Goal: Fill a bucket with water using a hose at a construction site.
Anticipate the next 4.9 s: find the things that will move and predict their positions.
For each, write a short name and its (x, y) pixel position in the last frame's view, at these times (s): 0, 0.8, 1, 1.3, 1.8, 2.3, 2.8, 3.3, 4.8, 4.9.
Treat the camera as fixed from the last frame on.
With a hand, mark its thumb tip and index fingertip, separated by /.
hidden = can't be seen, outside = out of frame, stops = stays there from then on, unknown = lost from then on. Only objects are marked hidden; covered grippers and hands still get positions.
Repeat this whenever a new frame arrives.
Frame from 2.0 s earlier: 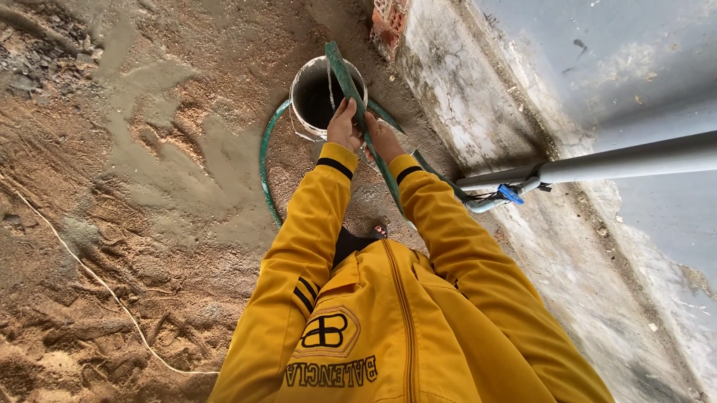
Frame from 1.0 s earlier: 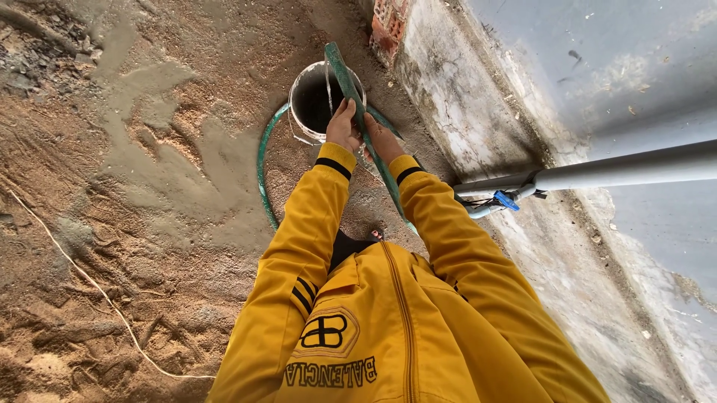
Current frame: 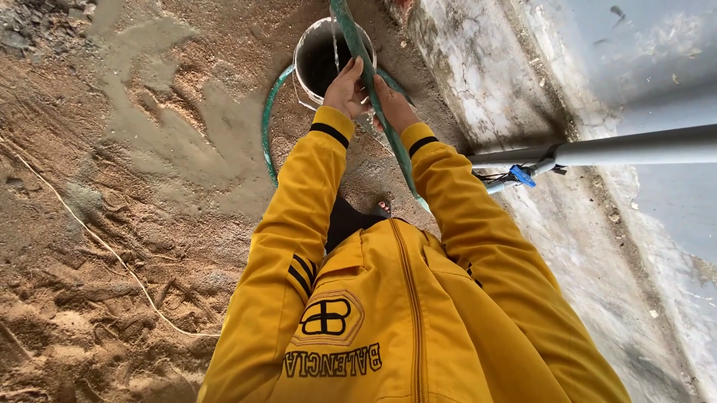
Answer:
left hand: (358, 59)/(360, 57) (355, 66)/(362, 69) (356, 71)/(362, 74) (357, 67)/(366, 76) (360, 69)/(371, 80) stops

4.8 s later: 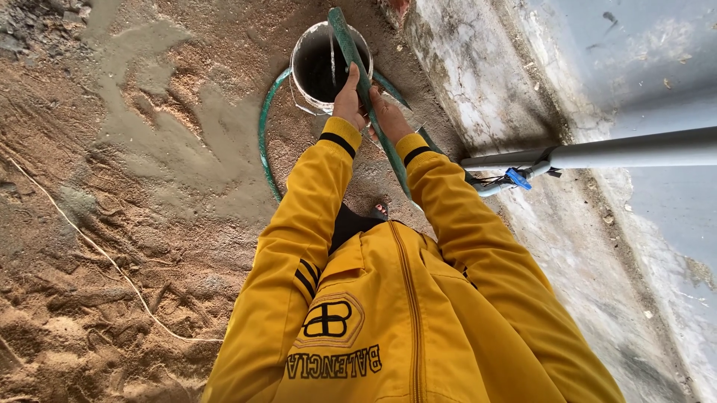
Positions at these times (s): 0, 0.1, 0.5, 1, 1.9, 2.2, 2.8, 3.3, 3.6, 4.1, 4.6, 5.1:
right hand: (374, 89)/(363, 112) (373, 89)/(362, 100) (372, 89)/(384, 81) (373, 89)/(367, 99) (374, 87)/(364, 106) stops

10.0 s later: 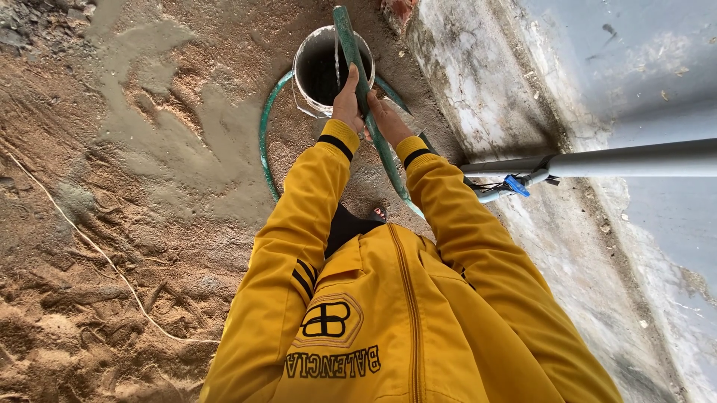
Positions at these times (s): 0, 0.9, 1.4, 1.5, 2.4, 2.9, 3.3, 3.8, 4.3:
left hand: (350, 67)/(366, 82) (347, 67)/(366, 84) (345, 67)/(364, 85) (346, 68)/(364, 86) (348, 52)/(349, 73) (347, 55)/(350, 75) (345, 65)/(353, 79) stops
right hand: (372, 94)/(363, 113) (371, 93)/(362, 114) (369, 94)/(363, 115) (370, 95)/(363, 115) (360, 87)/(356, 110) (357, 84)/(361, 93) (357, 88)/(360, 97) stops

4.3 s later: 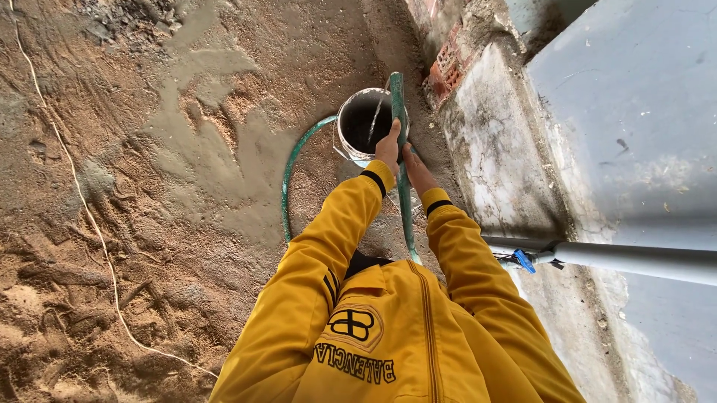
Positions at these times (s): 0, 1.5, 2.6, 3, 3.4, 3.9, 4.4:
left hand: (398, 116)/(392, 134) (398, 117)/(394, 128) (395, 117)/(401, 133) (392, 119)/(399, 138) (397, 123)/(404, 140) (397, 135)/(402, 147) (398, 141)/(402, 156)
right hand: (402, 143)/(402, 152) (402, 144)/(398, 155) (402, 146)/(398, 155) (400, 151)/(394, 166) (409, 130)/(409, 133) (406, 114)/(403, 122) (407, 110)/(401, 122)

